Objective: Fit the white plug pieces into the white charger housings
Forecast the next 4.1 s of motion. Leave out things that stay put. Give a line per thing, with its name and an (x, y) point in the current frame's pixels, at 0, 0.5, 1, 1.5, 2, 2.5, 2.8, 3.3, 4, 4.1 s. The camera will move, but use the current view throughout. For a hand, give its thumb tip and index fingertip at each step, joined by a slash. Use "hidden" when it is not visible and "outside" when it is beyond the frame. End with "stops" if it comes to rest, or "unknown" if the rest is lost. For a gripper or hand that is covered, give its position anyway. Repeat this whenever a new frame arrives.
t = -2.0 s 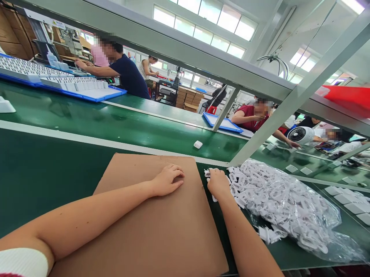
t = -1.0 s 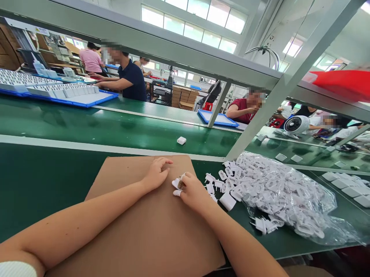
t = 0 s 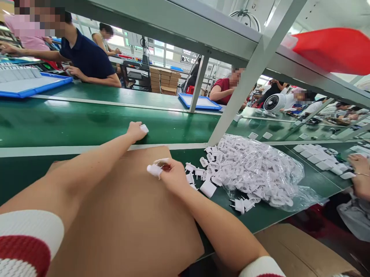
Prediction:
white charger housing: (144, 129) (107, 189) (108, 190) (100, 197) (96, 200) (96, 201) (93, 207) (87, 216) (56, 218) (74, 212)
white two-pin plug piece: (155, 169) (121, 184) (87, 188) (67, 202) (73, 207) (97, 199) (91, 206) (82, 214) (61, 218) (76, 213)
left hand: (150, 134)/(145, 127) (143, 182)/(141, 174) (144, 190)/(146, 182) (143, 191)/(144, 182) (143, 191)/(142, 185) (144, 190)/(142, 185) (143, 191)/(140, 187) (140, 198)/(140, 191) (130, 194)/(137, 185) (131, 191)/(137, 188)
right hand: (149, 171)/(152, 165) (149, 172)/(155, 164) (144, 174)/(147, 168) (144, 179)/(149, 162) (146, 182)/(135, 177) (151, 182)/(140, 182) (149, 183)/(140, 182) (146, 191)/(134, 182) (134, 191)/(135, 179) (133, 191)/(137, 180)

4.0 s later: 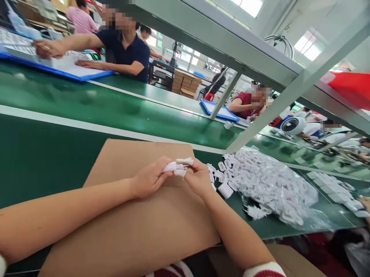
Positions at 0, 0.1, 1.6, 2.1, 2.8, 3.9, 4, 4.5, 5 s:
white charger housing: (169, 167) (174, 167) (161, 124) (157, 120) stops
white two-pin plug piece: (176, 167) (182, 166) (162, 119) (158, 115) stops
white charger housing: (228, 125) (228, 125) (228, 125) (228, 125) (228, 125) (228, 125) (235, 131) (232, 130) (239, 139)
white two-pin plug piece: (211, 168) (211, 168) (206, 154) (177, 165) (175, 166) (172, 165) (171, 165) (174, 163) (177, 160)
left hand: (172, 172)/(175, 168) (172, 171)/(174, 170) (160, 127)/(153, 123) (172, 135)/(173, 131) (171, 139)/(171, 138) (206, 131)/(198, 131) (205, 133)/(198, 131) (205, 131)/(199, 126) (189, 143)/(185, 134)
right hand: (176, 171)/(176, 163) (176, 171)/(177, 163) (209, 158)/(204, 152) (174, 166)/(176, 159) (173, 169)/(173, 169) (172, 167)/(168, 162) (172, 168)/(168, 163) (171, 168)/(170, 166) (177, 163)/(174, 157)

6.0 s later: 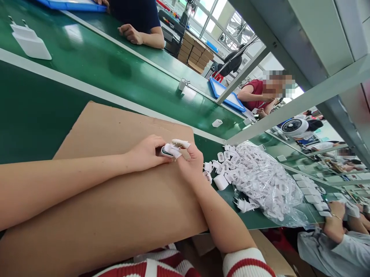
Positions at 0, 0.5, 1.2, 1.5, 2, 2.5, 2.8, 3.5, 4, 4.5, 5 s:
white charger housing: (166, 152) (165, 154) (159, 155) (157, 155) (155, 155) (157, 154) (157, 154) (167, 156) (141, 79) (125, 76) (125, 76)
white two-pin plug piece: (172, 149) (182, 150) (162, 153) (159, 154) (158, 154) (161, 152) (159, 152) (169, 150) (140, 72) (124, 66) (124, 66)
white charger housing: (217, 123) (217, 123) (217, 123) (217, 123) (217, 123) (217, 123) (217, 123) (217, 123) (217, 123) (153, 96) (157, 139)
white two-pin plug piece: (208, 166) (208, 166) (208, 166) (208, 166) (208, 166) hidden hidden hidden (203, 154) (186, 154) (188, 162)
left hand: (174, 159)/(166, 154) (171, 162)/(171, 153) (171, 160)/(165, 159) (170, 160)/(163, 160) (169, 161)/(163, 160) (170, 160)/(164, 159) (169, 161)/(164, 160) (168, 153)/(168, 145) (140, 92)/(134, 86) (163, 98)/(160, 91) (170, 147)/(168, 138)
right hand: (173, 151)/(172, 142) (181, 144)/(184, 137) (174, 151)/(166, 144) (175, 152)/(166, 146) (176, 153)/(168, 148) (178, 155)/(170, 154) (178, 155)/(171, 157) (182, 165)/(184, 138) (209, 156)/(202, 152) (190, 155)/(182, 144) (188, 171)/(182, 153)

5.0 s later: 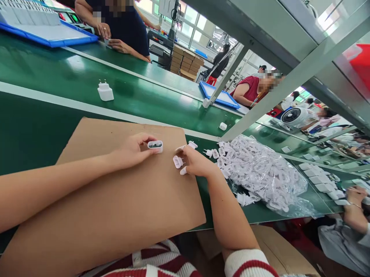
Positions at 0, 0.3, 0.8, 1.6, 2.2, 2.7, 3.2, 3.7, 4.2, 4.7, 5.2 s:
white charger housing: (155, 145) (151, 152) (148, 154) (142, 155) (144, 113) (128, 98) (126, 92) stops
white two-pin plug piece: (178, 162) (173, 152) (149, 150) (139, 153) (145, 107) (128, 93) (125, 84) stops
white charger housing: (223, 126) (223, 126) (223, 126) (223, 126) (223, 126) (223, 126) (223, 126) (181, 111) (172, 113) (161, 149) (165, 154)
white two-pin plug piece: (193, 145) (193, 145) (193, 145) (193, 145) (189, 145) (174, 146) (162, 148) (161, 145) (170, 138) (176, 139) (167, 143)
left hand: (160, 149)/(158, 141) (158, 158)/(157, 153) (158, 161)/(155, 160) (157, 161)/(153, 162) (149, 121)/(146, 114) (142, 109)/(126, 90) (152, 112)/(153, 110) (187, 110)/(180, 106) (178, 118)/(176, 112) (163, 154)/(162, 145) (162, 158)/(164, 153)
right hand: (181, 171)/(174, 154) (183, 157)/(177, 159) (172, 154)/(164, 148) (164, 156)/(159, 157) (189, 151)/(188, 141) (173, 149)/(172, 142) (160, 150)/(159, 145) (162, 148)/(163, 149) (168, 138)/(168, 136) (175, 137)/(175, 137) (165, 148)/(168, 138)

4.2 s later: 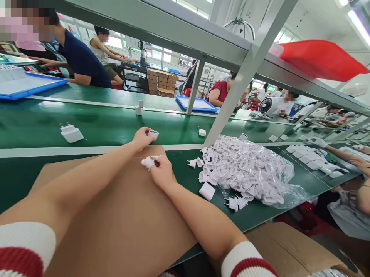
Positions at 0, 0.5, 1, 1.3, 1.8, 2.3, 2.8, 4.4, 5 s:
white charger housing: (153, 134) (126, 180) (126, 184) (125, 185) (124, 185) (123, 186) (126, 185) (111, 130) (99, 131)
white two-pin plug piece: (149, 162) (147, 164) (133, 172) (132, 174) (130, 181) (128, 182) (134, 179) (108, 126) (96, 125)
white charger housing: (202, 132) (202, 132) (202, 132) (202, 132) (202, 132) (202, 132) (202, 132) (202, 132) (139, 126)
white two-pin plug piece: (192, 163) (192, 163) (192, 163) (192, 163) (192, 163) (192, 163) (192, 163) hidden (149, 168)
left hand: (157, 139)/(153, 133) (141, 182)/(141, 172) (141, 187)/(144, 180) (141, 187)/(144, 178) (141, 187)/(140, 182) (142, 188)/(139, 184) (143, 186)/(140, 182) (121, 133)/(101, 121) (147, 129)/(137, 131)
right hand: (147, 163)/(147, 160) (148, 162)/(151, 161) (138, 177)/(142, 164) (143, 176)/(142, 165) (146, 181)/(133, 176) (148, 181)/(141, 186) (147, 179)/(142, 181) (177, 161)/(178, 155) (151, 167)/(150, 164)

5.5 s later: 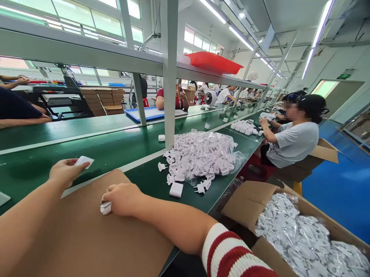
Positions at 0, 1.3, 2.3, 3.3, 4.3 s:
white charger housing: (84, 162) (78, 237) (76, 243) (64, 242) (54, 243)
white two-pin plug piece: hidden (83, 227) (77, 238) (77, 229) (63, 229)
left hand: (95, 165)/(82, 164) (100, 237)/(102, 216) (98, 237)/(99, 235) (98, 232)/(96, 234) (80, 236)/(90, 218)

